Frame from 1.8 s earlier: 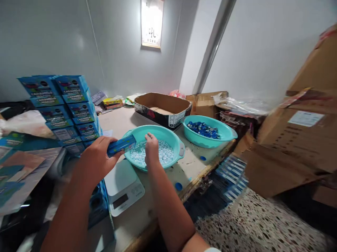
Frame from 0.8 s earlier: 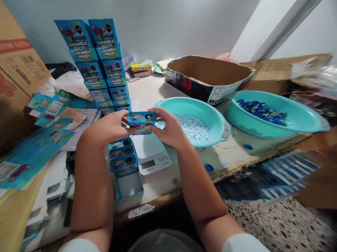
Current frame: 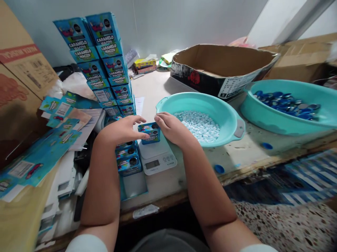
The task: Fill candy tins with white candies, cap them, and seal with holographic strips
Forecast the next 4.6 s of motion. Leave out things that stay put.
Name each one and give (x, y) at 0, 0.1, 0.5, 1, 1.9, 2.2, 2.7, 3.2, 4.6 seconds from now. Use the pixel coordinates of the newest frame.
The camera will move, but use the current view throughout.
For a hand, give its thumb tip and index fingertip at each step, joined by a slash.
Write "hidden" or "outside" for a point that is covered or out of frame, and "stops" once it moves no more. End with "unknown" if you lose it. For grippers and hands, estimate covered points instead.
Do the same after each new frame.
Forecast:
blue candy tin: (150, 132) (149, 133) (149, 132) (148, 132) (149, 132) (149, 133) (149, 133) (148, 132) (167, 112)
left hand: (149, 135)/(145, 123) (150, 136)/(145, 123) (148, 141)/(145, 130) (149, 140)/(146, 127) (148, 139)/(146, 127) (148, 139)/(146, 127) (146, 137)/(145, 131) (145, 137)/(141, 132) (162, 115)/(163, 106)
right hand: (152, 116)/(149, 123) (152, 116)/(151, 124) (152, 116)/(151, 125) (150, 116)/(151, 124) (151, 119)/(149, 121) (151, 119)/(149, 121) (151, 119)/(149, 122) (152, 118)/(150, 120) (197, 100)/(190, 99)

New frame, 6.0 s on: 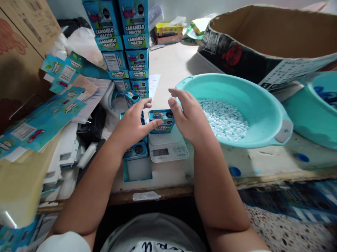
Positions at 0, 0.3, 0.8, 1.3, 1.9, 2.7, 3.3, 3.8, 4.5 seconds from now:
blue candy tin: (162, 121) (162, 121) (162, 121) (162, 121) (162, 121) (199, 94) (187, 98) (159, 107) (141, 97)
left hand: (160, 119)/(153, 99) (155, 120)/(150, 108) (154, 145)/(150, 107) (150, 115)/(146, 113) (139, 115)/(146, 112) (186, 97)/(202, 90) (186, 105)/(181, 91) (163, 107)/(151, 98) (145, 99)/(128, 91)
right hand: (168, 97)/(163, 91) (170, 97)/(163, 96) (171, 96)/(163, 105) (166, 99)/(162, 108) (165, 99)/(162, 110) (207, 81)/(196, 81) (214, 89)/(204, 86) (214, 80)/(210, 68) (150, 132)/(146, 129)

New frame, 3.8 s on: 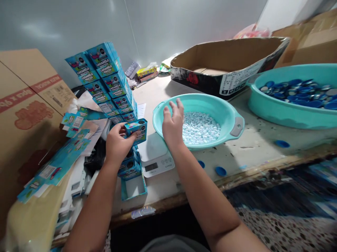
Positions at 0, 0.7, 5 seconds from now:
blue candy tin: (136, 132) (121, 129) (141, 143)
left hand: (139, 131)/(131, 127) (124, 129)/(114, 127) (132, 138)/(135, 138)
right hand: (164, 108)/(162, 101) (140, 151)/(137, 150) (163, 118)/(169, 117)

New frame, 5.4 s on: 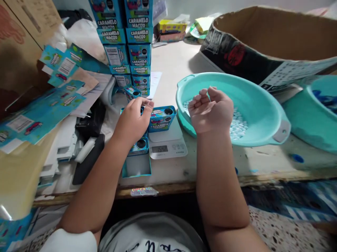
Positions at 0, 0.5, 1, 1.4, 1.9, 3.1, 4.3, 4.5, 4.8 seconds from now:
blue candy tin: (162, 118) (162, 118) (162, 118) (162, 118) (162, 118) (135, 152) (135, 156) stops
blue candy tin: (132, 93) (132, 93) (132, 93) (132, 93) (132, 93) (132, 93) (143, 86) (163, 110) (167, 114)
left hand: (151, 102)/(150, 107) (154, 106)/(153, 111) (152, 102)/(151, 112) (153, 102)/(152, 112) (153, 102)/(152, 112) (139, 118)/(143, 118) stops
right hand: (209, 88)/(212, 90) (210, 87)/(209, 88) (207, 84)/(201, 89) (207, 83)/(202, 90) (204, 82)/(200, 87) (131, 165)/(126, 148) (142, 85)/(142, 79) (164, 107)/(160, 103) (169, 87)/(163, 85)

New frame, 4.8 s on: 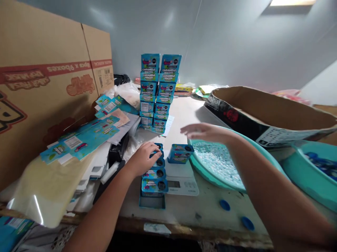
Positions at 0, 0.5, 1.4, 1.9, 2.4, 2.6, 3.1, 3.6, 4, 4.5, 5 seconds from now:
right hand: (183, 135)/(178, 131) (185, 141)/(187, 141) (189, 147)/(191, 146) (192, 147)/(193, 148) (193, 148)/(195, 148) (192, 147)/(195, 148) (185, 139)/(182, 136) (182, 160)/(176, 147) (182, 159)/(176, 147) (182, 158)/(175, 147) (182, 155)/(175, 148)

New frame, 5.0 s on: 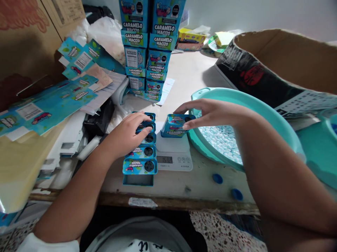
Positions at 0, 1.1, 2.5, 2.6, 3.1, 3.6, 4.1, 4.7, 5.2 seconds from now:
right hand: (179, 127)/(171, 117) (178, 126)/(172, 115) (191, 91)/(190, 91) (191, 91)/(189, 91) (191, 91)/(189, 91) (174, 86)/(166, 86) (150, 109)/(148, 104) (148, 110)/(151, 114) (157, 88)/(152, 104)

